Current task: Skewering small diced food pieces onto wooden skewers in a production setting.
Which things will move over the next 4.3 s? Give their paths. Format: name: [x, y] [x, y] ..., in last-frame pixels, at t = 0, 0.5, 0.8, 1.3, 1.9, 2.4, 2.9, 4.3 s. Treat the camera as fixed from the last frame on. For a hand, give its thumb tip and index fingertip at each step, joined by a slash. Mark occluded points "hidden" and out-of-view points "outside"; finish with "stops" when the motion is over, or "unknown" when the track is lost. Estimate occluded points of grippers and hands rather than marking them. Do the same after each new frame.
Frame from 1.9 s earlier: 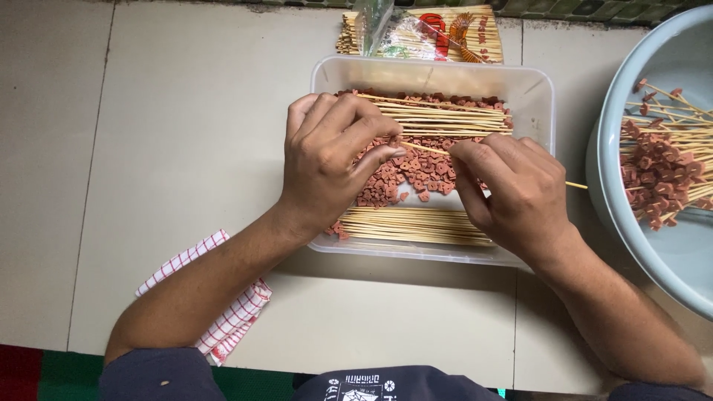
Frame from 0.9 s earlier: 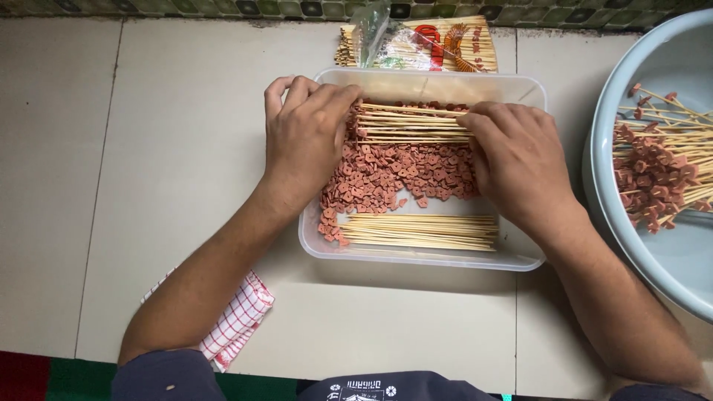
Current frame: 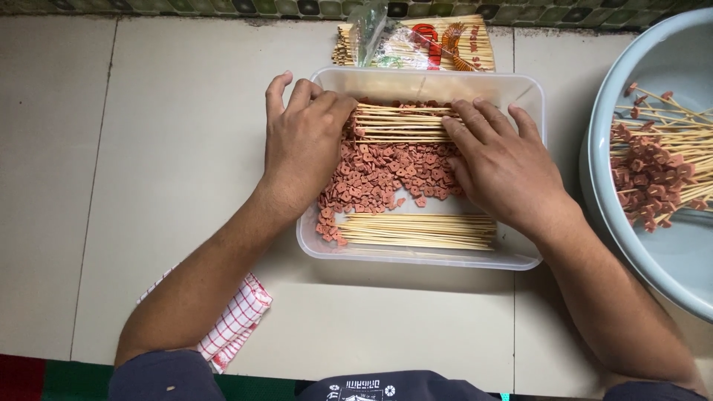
wooden skewer: hidden hidden hidden hidden hidden [436, 200] [485, 177] [512, 158]
left hand: [333, 127]/[347, 103] [372, 147]/[384, 121] [403, 223]/[402, 204] [393, 235]/[392, 212] [386, 226]/[384, 216] [393, 215]/[392, 201] [400, 165]/[403, 159] [449, 190]/[468, 178]
right hand: [453, 160]/[454, 117] [449, 175]/[444, 150] [435, 203]/[430, 203] [437, 224]/[434, 218] [436, 222]/[432, 215] [443, 213]/[430, 206] [447, 173]/[445, 163] [501, 148]/[487, 101]

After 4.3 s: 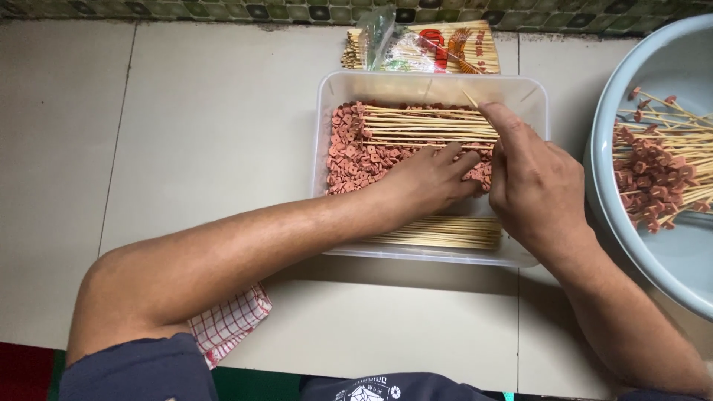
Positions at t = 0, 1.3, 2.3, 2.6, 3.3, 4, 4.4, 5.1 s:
wooden skewer: [517, 160] [501, 166] [496, 183] [497, 184] [485, 183] stops
left hand: [454, 192]/[473, 180] [382, 183]/[397, 167] [371, 199]/[381, 181] [372, 198]/[381, 184] [399, 156]/[386, 151] [403, 160]/[413, 139] [405, 163]/[415, 141] [394, 156]/[405, 132]
right hand: [506, 150]/[492, 103] [488, 156]/[473, 115] [468, 177]/[450, 145] [470, 177]/[453, 149] [471, 180]/[449, 156] stops

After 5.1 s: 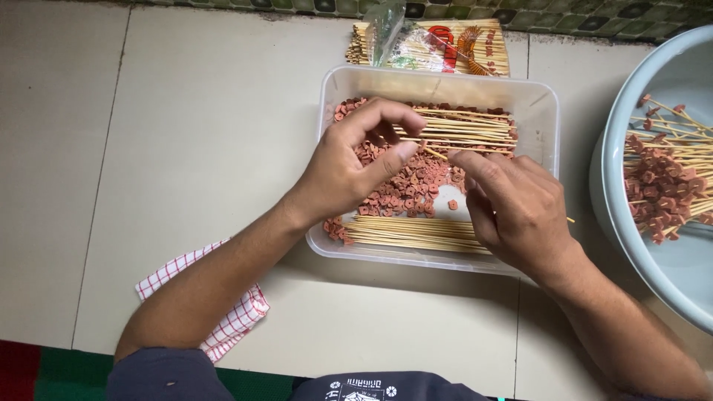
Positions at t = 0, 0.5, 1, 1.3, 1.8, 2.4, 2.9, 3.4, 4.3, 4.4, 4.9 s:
wooden skewer: [494, 182] [487, 156] [437, 126] [435, 123] [436, 123] hidden hidden hidden hidden hidden hidden
small pink food slice: [418, 143] [401, 134] [370, 116] hidden hidden hidden hidden hidden hidden hidden hidden
left hand: [406, 152]/[418, 130] [392, 135]/[392, 137] [360, 114]/[360, 110] [351, 115]/[361, 101] [355, 118]/[358, 102] [372, 132]/[378, 115] [408, 216]/[405, 202] [396, 225]/[394, 212] [388, 230]/[388, 212] [389, 230]/[388, 213] [400, 213]/[401, 198]
right hand: [476, 179]/[455, 153] [485, 160]/[478, 137] [482, 159]/[477, 129] [474, 163]/[474, 122] [465, 166]/[467, 126] [473, 162]/[466, 133] [447, 199]/[449, 206] [439, 227]/[441, 221] [446, 225]/[443, 218] [447, 226]/[444, 220] [452, 214]/[448, 210]

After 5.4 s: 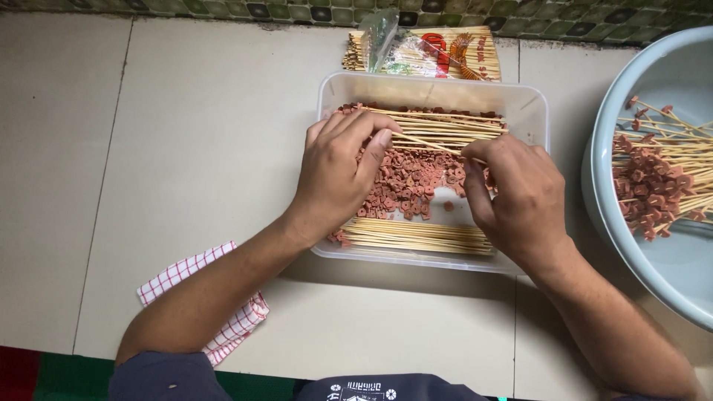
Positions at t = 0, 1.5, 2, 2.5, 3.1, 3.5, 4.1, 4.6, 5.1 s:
wooden skewer: [472, 157] [490, 180] [491, 181] [491, 181] [494, 183] [495, 184] [495, 185] [488, 159] [429, 118]
small pink food slice: hidden hidden [404, 150] [406, 150] [412, 156] [413, 159] [410, 160] [395, 140] [360, 107]
left hand: [384, 132]/[399, 129] [372, 167]/[380, 162] [395, 153]/[414, 142] [402, 155]/[414, 139] [406, 162]/[420, 143] [410, 168]/[420, 145] [404, 165]/[405, 155] [386, 139]/[389, 138] [354, 109]/[351, 106]
right hand: [473, 155]/[462, 148] [456, 170]/[444, 163] [457, 166]/[447, 158] [458, 169]/[449, 158] [456, 170]/[448, 161] [453, 170]/[446, 163] [454, 171]/[444, 165] [484, 155]/[468, 140] [471, 153]/[459, 125]

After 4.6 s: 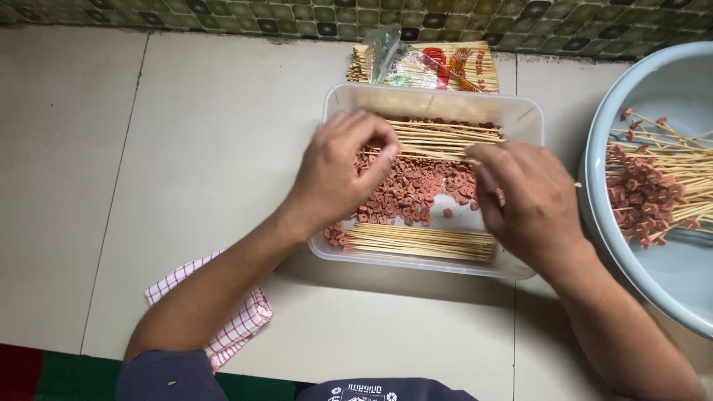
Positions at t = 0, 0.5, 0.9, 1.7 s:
wooden skewer: [488, 166] [430, 127] stops
small pink food slice: [398, 147] [364, 115] hidden hidden
left hand: [389, 146]/[392, 145] [358, 117]/[355, 115] [352, 120]/[355, 119] [354, 127]/[356, 111]
right hand: [485, 162]/[469, 148] [471, 161]/[460, 134] [469, 167]/[457, 139] [469, 168]/[461, 129]

